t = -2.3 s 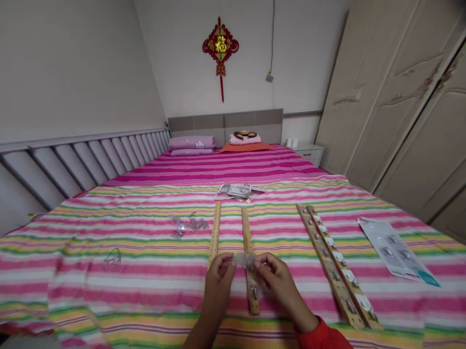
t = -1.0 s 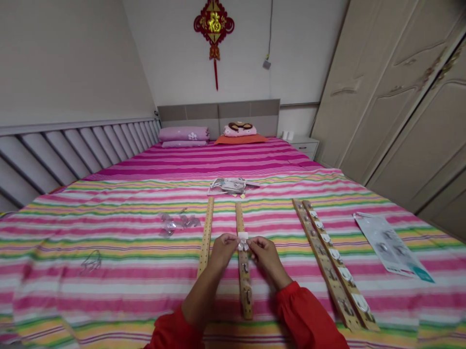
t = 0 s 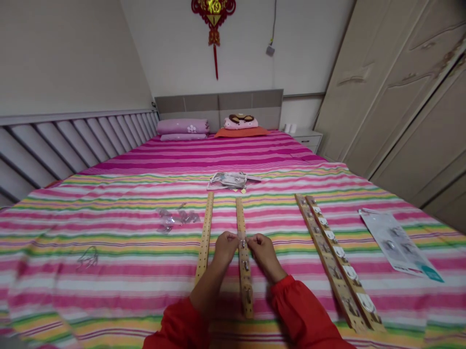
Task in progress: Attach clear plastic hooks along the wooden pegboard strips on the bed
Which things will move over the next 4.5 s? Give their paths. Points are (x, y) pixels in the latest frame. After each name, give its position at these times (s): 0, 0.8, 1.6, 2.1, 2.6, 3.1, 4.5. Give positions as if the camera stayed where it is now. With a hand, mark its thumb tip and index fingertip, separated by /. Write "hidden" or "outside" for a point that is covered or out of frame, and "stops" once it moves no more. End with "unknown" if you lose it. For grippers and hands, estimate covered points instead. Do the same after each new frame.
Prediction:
clear plastic hook: (192, 217) (192, 217) (192, 217) (191, 216) (186, 221) (218, 244) (241, 224)
left hand: (238, 239)/(238, 240) (241, 239)/(241, 238) (209, 226)/(212, 224) (193, 219)/(197, 218) (187, 220)/(184, 221) (213, 238)/(214, 238) (239, 221)/(237, 221)
right hand: (246, 237)/(251, 245) (243, 233)/(251, 244) (249, 226)/(249, 243) (249, 227)/(250, 242) unknown

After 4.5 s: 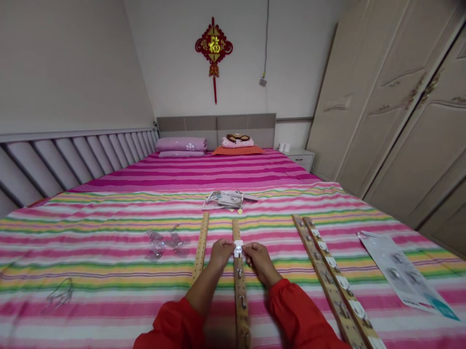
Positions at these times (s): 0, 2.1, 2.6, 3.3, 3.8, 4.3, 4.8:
left hand: (236, 245)/(234, 245) (234, 240)/(233, 249) (231, 256)/(235, 261) (235, 271)/(240, 277) (235, 272)/(239, 278) (235, 273)/(240, 276) (235, 276)/(240, 276)
right hand: (242, 246)/(245, 251) (247, 238)/(245, 249) (250, 257)/(249, 266) (255, 274)/(247, 274) stops

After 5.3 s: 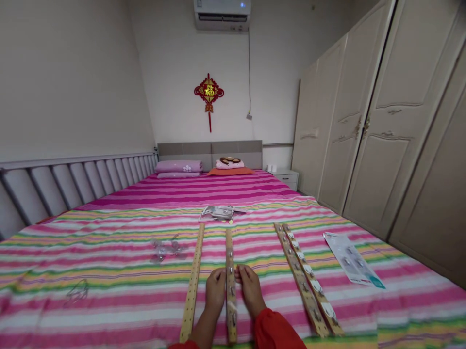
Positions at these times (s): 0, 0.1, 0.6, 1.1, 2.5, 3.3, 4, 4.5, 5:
clear plastic hook: (177, 249) (177, 249) (177, 249) (174, 250) (231, 249) (231, 236) stops
left hand: (225, 268)/(230, 270) (226, 269)/(230, 270) (217, 268)/(219, 269) (176, 254)/(177, 251) (229, 254)/(229, 257) (229, 237)/(228, 237) (227, 242)/(226, 241) (227, 244)/(226, 241) (229, 244)/(230, 239)
right hand: (239, 264)/(235, 269) (239, 265)/(235, 269) (239, 266)/(235, 268) (240, 267)/(235, 269) (233, 254)/(233, 261) (233, 236)/(236, 241) (232, 239)/(235, 243) (232, 240)/(236, 244) (231, 240)/(227, 238)

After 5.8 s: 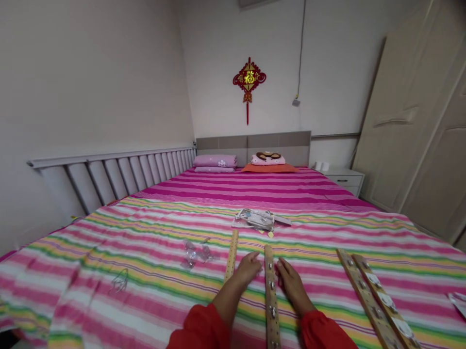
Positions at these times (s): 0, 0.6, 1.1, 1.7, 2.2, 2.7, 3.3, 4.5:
clear plastic hook: (205, 253) (204, 252) (208, 244) (237, 260) (258, 274) (275, 270) (274, 240) (269, 248)
left hand: (260, 262)/(260, 251) (209, 254)/(210, 256) (211, 242)/(210, 244) (236, 257)/(231, 260) (257, 268)/(252, 268) (267, 265)/(267, 270) (273, 238)/(270, 237) (265, 248)/(265, 247)

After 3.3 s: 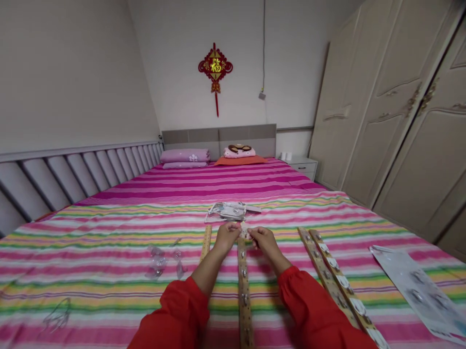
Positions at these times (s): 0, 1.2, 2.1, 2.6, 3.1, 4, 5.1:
wooden pegboard strip with hooks: (244, 285) (244, 285) (244, 285) (244, 285) (244, 285) (245, 298) (314, 300)
clear plastic hook: (244, 273) (244, 273) (244, 273) (244, 273) (244, 273) (244, 297) (315, 293)
clear plastic hook: (243, 254) (243, 254) (243, 254) (243, 254) (243, 254) (244, 275) (307, 268)
clear plastic hook: (242, 248) (242, 248) (242, 248) (242, 248) (242, 248) (243, 262) (304, 255)
clear plastic hook: (244, 231) (241, 239) (241, 241) (242, 240) (242, 240) (241, 246) (300, 242)
left hand: (243, 229)/(241, 229) (238, 239)/(238, 238) (240, 241)/(246, 237) (240, 241)/(241, 235) (235, 252)/(233, 243) (233, 291)/(232, 280) (232, 288)/(230, 282)
right hand: (248, 229)/(251, 236) (244, 236)/(247, 241) (245, 239)/(238, 236) (244, 236)/(241, 235) (250, 243)/(251, 252) outside outside

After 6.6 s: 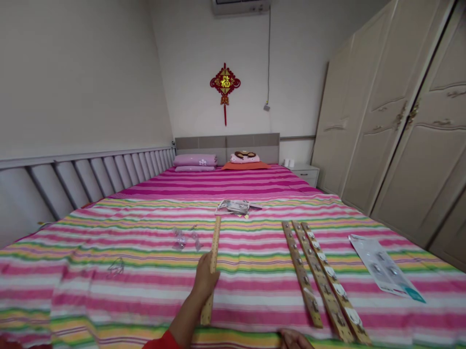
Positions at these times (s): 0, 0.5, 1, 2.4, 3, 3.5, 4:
bare wooden pegboard strip: (213, 263) (229, 269) (240, 271) (239, 257) stops
clear plastic hook: (197, 241) (197, 241) (197, 241) (195, 246) (231, 249) (238, 246) (236, 229)
left hand: (217, 270)/(215, 252) (232, 281)/(227, 258) (246, 286)/(240, 263) (199, 244)/(198, 249) (228, 249)/(227, 253) (235, 241)/(234, 244) (235, 225)/(235, 227)

